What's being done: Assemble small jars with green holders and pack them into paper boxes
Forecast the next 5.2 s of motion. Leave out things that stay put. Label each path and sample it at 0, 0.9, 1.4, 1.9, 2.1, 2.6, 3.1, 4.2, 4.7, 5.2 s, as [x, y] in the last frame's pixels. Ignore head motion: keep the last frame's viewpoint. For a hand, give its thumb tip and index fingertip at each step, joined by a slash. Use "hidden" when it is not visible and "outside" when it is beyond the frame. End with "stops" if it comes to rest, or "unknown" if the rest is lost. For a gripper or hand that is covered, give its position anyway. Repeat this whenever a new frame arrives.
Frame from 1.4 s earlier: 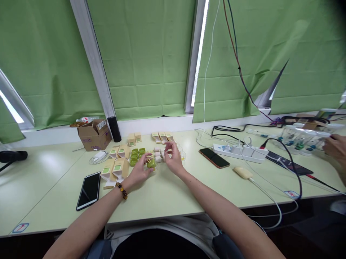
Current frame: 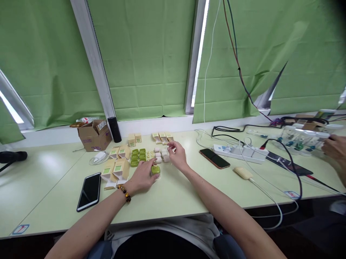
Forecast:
cream paper box with green label: [156, 137] [156, 137] [155, 135] [144, 145] [140, 145] [147, 152] [153, 152] [153, 154] [153, 155] [144, 159]
left hand: [158, 174]/[159, 160] [148, 160]/[152, 159] [147, 159]/[150, 158] [137, 149]/[138, 141] [135, 148]/[136, 142] [145, 154]/[141, 146] [150, 158]/[144, 149] [151, 161]/[152, 153] [150, 160]/[147, 148] [149, 165]/[145, 161]
right hand: [169, 148]/[167, 146] [158, 143]/[159, 145] [156, 136]/[157, 140] [154, 164]/[149, 161] [153, 170]/[151, 171] [163, 159]/[160, 152] [159, 162]/[155, 155] [159, 163]/[156, 152] [161, 158]/[157, 154] [162, 167]/[162, 167]

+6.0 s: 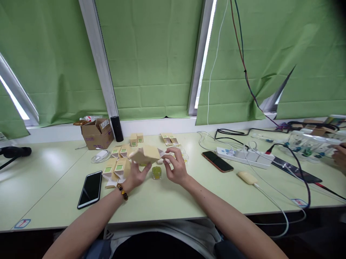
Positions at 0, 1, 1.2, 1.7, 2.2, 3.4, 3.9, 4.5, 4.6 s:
cream paper box with green label: [147, 155] [157, 152] [158, 149] [157, 151] [155, 154] [156, 152] stops
left hand: [150, 164]/[145, 153] [149, 159]/[147, 150] [152, 166]/[153, 155] [154, 164]/[153, 160] [153, 161]/[147, 154] [154, 163]/[152, 149] [153, 163]/[152, 150] [153, 162]/[152, 150] [153, 162]/[149, 148]
right hand: [165, 162]/[161, 159] [161, 159]/[160, 151] [162, 156]/[162, 149] [160, 159]/[159, 152] [160, 161]/[157, 155] [157, 164]/[157, 156] [158, 164]/[157, 157] [158, 162]/[157, 157] [159, 161]/[157, 157]

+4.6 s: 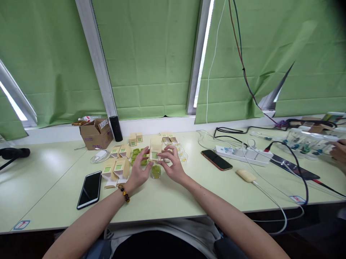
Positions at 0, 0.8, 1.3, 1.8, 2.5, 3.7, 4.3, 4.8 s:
small jar with green holder: [156, 172] [156, 172] [157, 170] [164, 164] [164, 163] [165, 155] [159, 156] [157, 161]
cream paper box with green label: [155, 150] [150, 152] [145, 154] [155, 169] [156, 169] [154, 168] [155, 170] [155, 171]
left hand: [153, 162]/[148, 147] [147, 155]/[141, 145] [142, 153]/[143, 144] [147, 163]/[150, 150] [153, 164]/[156, 165] [147, 166]/[152, 152] stops
right hand: [159, 161]/[156, 156] [160, 165]/[155, 161] [160, 174]/[156, 163] [165, 169]/[164, 162] [164, 169]/[163, 162] [166, 157]/[165, 152] [159, 159]/[159, 151] [158, 164]/[157, 158]

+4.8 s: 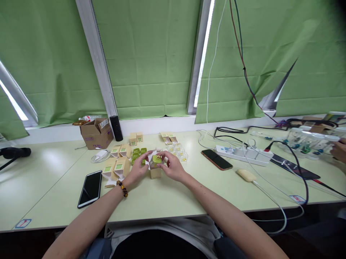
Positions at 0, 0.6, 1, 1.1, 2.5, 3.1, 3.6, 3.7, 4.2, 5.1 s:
small jar with green holder: [157, 160] [155, 165] [154, 167] [154, 166] [154, 167] hidden hidden hidden hidden hidden
left hand: [148, 166]/[152, 152] [148, 166]/[153, 152] [148, 166]/[153, 152] [148, 166]/[153, 152] [151, 162]/[152, 154] [152, 163]/[150, 156] [152, 164]/[151, 164] [152, 164]/[151, 164] [150, 164]/[151, 164] [149, 168]/[150, 171]
right hand: [158, 164]/[157, 157] [156, 167]/[155, 164] [156, 163]/[154, 164] [155, 164]/[154, 165] [160, 160]/[161, 155] [156, 162]/[158, 156] [158, 163]/[156, 159] [160, 161]/[158, 160] [159, 164]/[158, 164] [160, 167]/[159, 169]

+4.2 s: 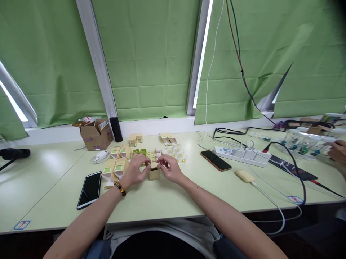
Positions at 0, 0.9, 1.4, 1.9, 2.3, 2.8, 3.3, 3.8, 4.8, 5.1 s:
cream paper box with green label: [154, 172] [154, 171] [154, 171] [153, 170] [154, 170] [153, 169] [153, 169] [153, 168] [142, 142] [142, 143]
left hand: [149, 165]/[150, 165] [149, 169]/[149, 172] [150, 169]/[148, 174] [143, 163]/[148, 165] [142, 163]/[147, 163] [142, 163]/[146, 166] [145, 159]/[145, 160] [156, 172]/[157, 160] [142, 142]/[146, 137] [141, 145]/[145, 139]
right hand: [159, 165]/[158, 165] [159, 168]/[159, 170] [160, 172]/[160, 172] [161, 169]/[166, 170] [164, 168]/[168, 171] [163, 167]/[167, 171] [162, 172]/[165, 175] stops

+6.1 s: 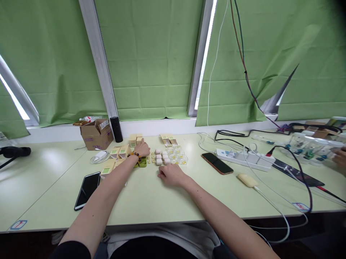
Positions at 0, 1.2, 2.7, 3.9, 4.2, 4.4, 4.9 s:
green plastic holder: [143, 164] [143, 164] [143, 164] [154, 163] stops
left hand: [150, 149]/[148, 146] [142, 138]/[143, 137] [138, 165]/[138, 169] [147, 169]/[150, 165] [145, 166]/[150, 161] [145, 165]/[150, 161] [150, 167]/[150, 161]
right hand: [161, 174]/[163, 176] [161, 174]/[163, 176] [161, 174]/[164, 176] [157, 169]/[155, 158] stops

